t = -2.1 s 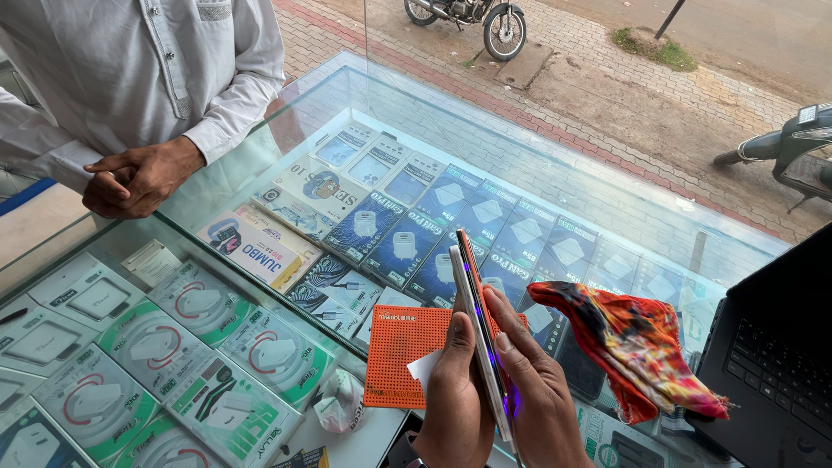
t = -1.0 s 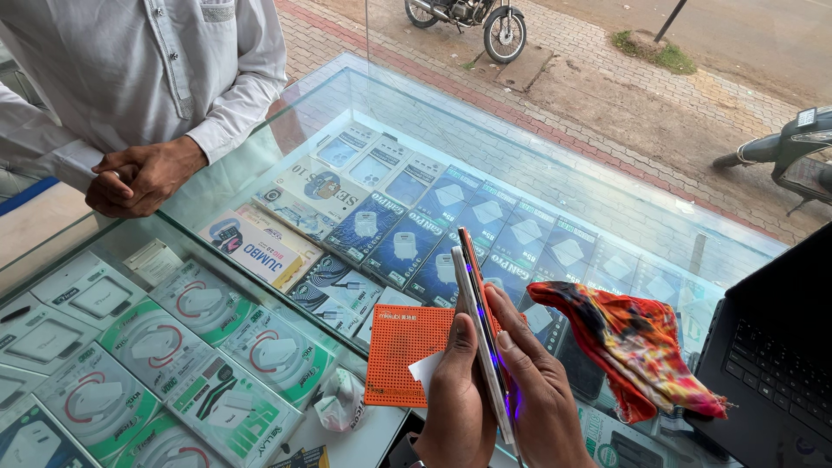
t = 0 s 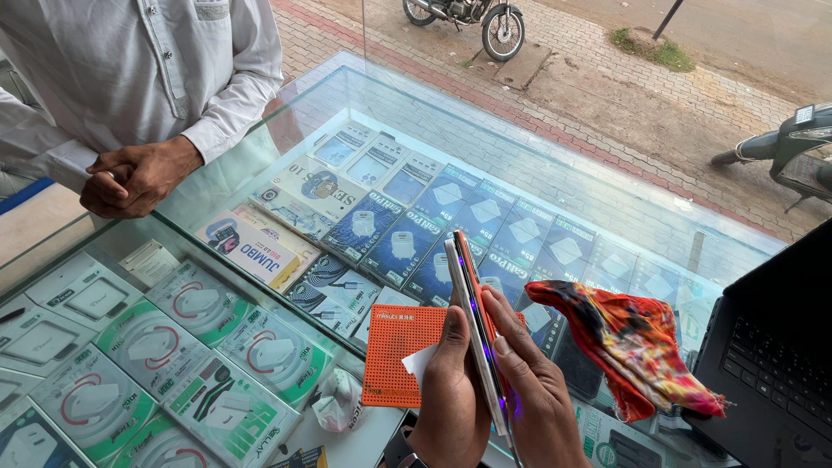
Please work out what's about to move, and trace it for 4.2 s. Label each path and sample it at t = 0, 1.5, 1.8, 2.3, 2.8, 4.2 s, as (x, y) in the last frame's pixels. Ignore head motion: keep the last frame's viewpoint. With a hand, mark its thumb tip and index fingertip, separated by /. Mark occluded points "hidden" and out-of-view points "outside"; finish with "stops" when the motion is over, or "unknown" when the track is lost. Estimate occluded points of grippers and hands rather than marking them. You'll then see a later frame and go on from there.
white UV curing lamp: (474, 335) (470, 331) (471, 331) (470, 331) (471, 330) (478, 311)
left hand: (444, 310)/(486, 292) (438, 307)/(487, 297) (439, 306)/(489, 302) (437, 304)/(490, 302) (437, 306)/(489, 303) (446, 286)/(497, 285)

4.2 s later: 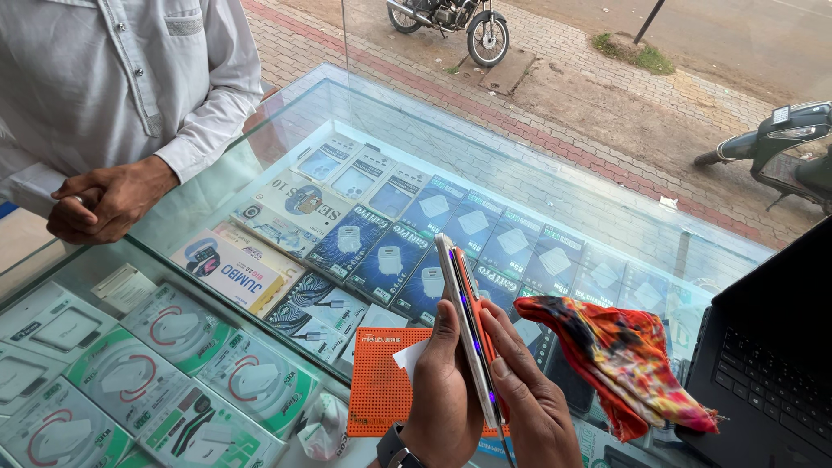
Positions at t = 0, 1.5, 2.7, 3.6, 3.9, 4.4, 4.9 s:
orange smartphone: (478, 331) (478, 325) (465, 346) (481, 343) (503, 342) (426, 364) (422, 354)
white UV curing lamp: (467, 331) (466, 325) (439, 355) (466, 349) (472, 348) (458, 350) (446, 350)
left hand: (433, 307)/(485, 303) (436, 300)/(487, 294) (424, 335)/(512, 320) (453, 338)/(461, 311) (449, 334)/(450, 313) (388, 329)/(470, 307) (375, 333)/(443, 296)
right hand: (503, 363)/(487, 318) (502, 353)/(484, 310) (463, 411)/(469, 347) (475, 402)/(485, 328) (495, 378)/(493, 322) (479, 382)/(471, 336) (453, 402)/(461, 344)

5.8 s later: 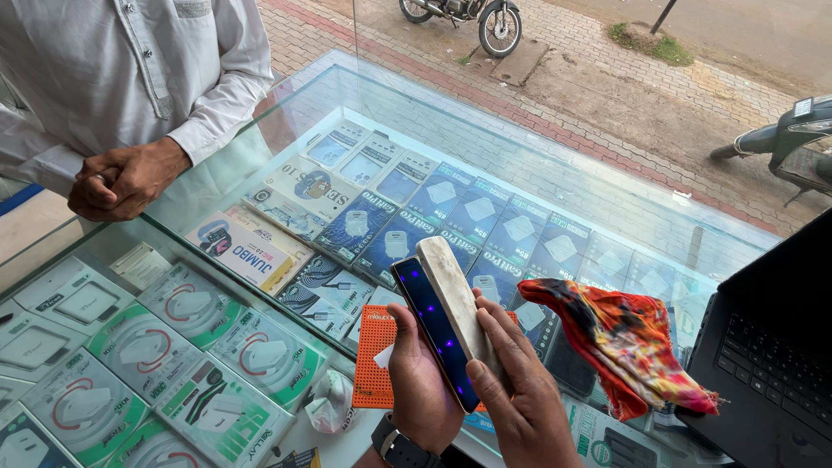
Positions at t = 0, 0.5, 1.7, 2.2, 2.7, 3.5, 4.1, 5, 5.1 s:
orange smartphone: (435, 331) (438, 332) (436, 339) (466, 298) (420, 339) (462, 291) (468, 289) (423, 331) (428, 330)
white UV curing lamp: (460, 316) (462, 316) (455, 322) (445, 324) (452, 331) (443, 330) (442, 323) (448, 306) (455, 303)
left hand: (383, 308)/(453, 282) (385, 307)/(458, 282) (388, 304)/(461, 277) (381, 312)/(467, 274) (374, 324)/(446, 263) (378, 321)/(468, 266) (384, 314)/(466, 264) (382, 311)/(445, 257) (382, 313)/(443, 258)
right hand: (474, 362)/(482, 313) (475, 361)/(481, 312) (467, 370)/(475, 319) (452, 397)/(449, 348) (459, 406)/(454, 366) (455, 407)/(447, 365) (455, 401)/(444, 361) (456, 380)/(452, 336) (459, 378)/(455, 334)

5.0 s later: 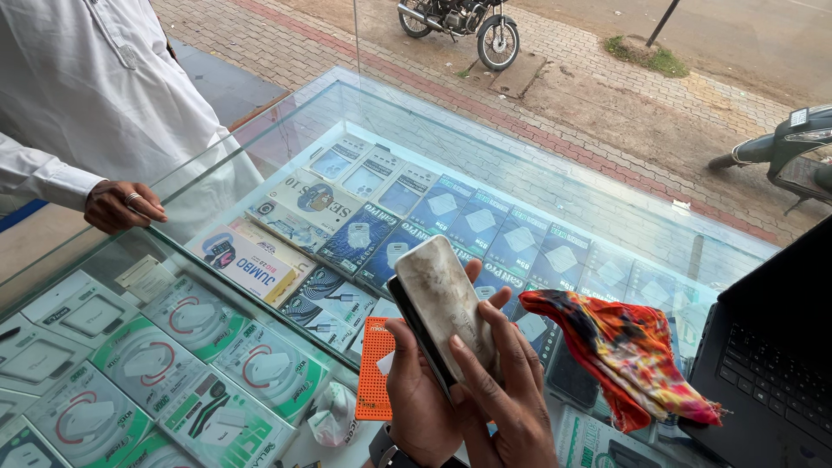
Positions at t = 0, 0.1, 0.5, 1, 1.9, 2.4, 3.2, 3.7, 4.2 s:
orange smartphone: (422, 338) (427, 338) (430, 336) (409, 337) (452, 291) (421, 342) (422, 336) (421, 337) (456, 293)
white UV curing lamp: (447, 313) (453, 310) (461, 311) (438, 322) (430, 325) (448, 316) (448, 314) (447, 316) (436, 323)
left hand: (381, 319)/(444, 265) (381, 321)/(442, 265) (370, 318)/(463, 280) (363, 316)/(448, 268) (365, 316)/(450, 271) (371, 322)/(432, 266) (373, 318)/(436, 264) (375, 317)/(438, 264) (373, 319)/(429, 269)
right hand: (456, 388)/(451, 343) (459, 385)/(454, 341) (465, 384)/(460, 341) (446, 398)/(441, 354) (441, 403)/(435, 357) (452, 390)/(450, 345) (455, 390)/(452, 344) (452, 393)/(451, 345) (447, 398)/(441, 352)

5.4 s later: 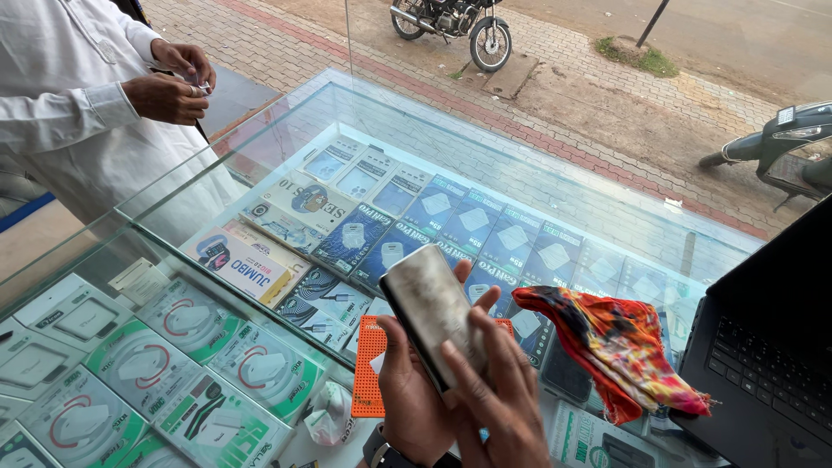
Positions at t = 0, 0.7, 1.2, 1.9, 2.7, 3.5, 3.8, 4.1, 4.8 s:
orange smartphone: (415, 334) (423, 336) (430, 334) (418, 337) (432, 339) (443, 335) (439, 335) (430, 316) (419, 294)
white UV curing lamp: (438, 319) (450, 312) (459, 308) (445, 317) (465, 313) (495, 300) (470, 302) (459, 293) (446, 267)
left hand: (372, 319)/(429, 265) (375, 316)/(443, 267) (378, 314)/(460, 273) (375, 318)/(432, 263) (380, 314)/(443, 297) (376, 303)/(451, 277) (384, 307)/(453, 287) (378, 285)/(456, 261) (376, 263)/(432, 245)
right hand: (452, 393)/(446, 346) (457, 389)/(455, 341) (462, 384)/(458, 336) (454, 390)/(449, 346) (476, 380)/(480, 329) (505, 370)/(515, 314) (483, 371)/(490, 317) (473, 361)/(481, 307) (459, 330)/(463, 279)

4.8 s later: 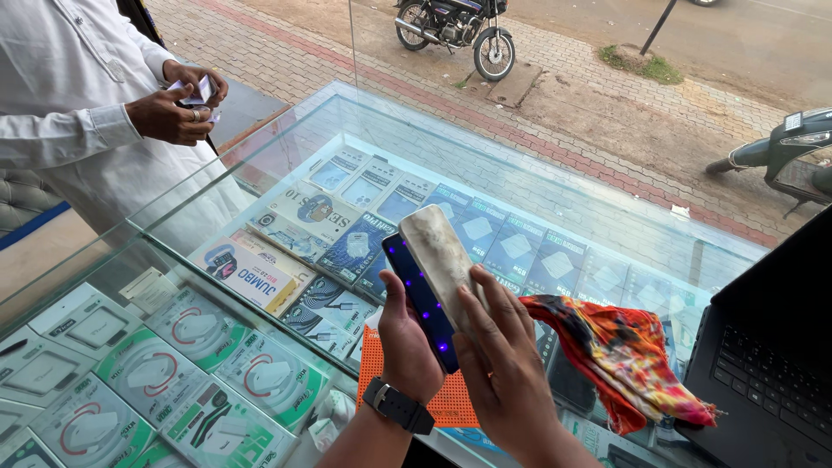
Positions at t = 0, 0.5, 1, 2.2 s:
orange smartphone: (421, 303) (407, 279) (420, 278) (424, 310)
white UV curing lamp: (447, 277) (481, 225) (446, 248) (460, 288)
left hand: (378, 273)/(434, 254) (353, 255)/(400, 228) (379, 250)/(430, 237) (375, 286)/(431, 263)
right hand: (461, 340)/(464, 288) (496, 294)/(502, 241) (459, 305)/(462, 258) (476, 356)/(480, 301)

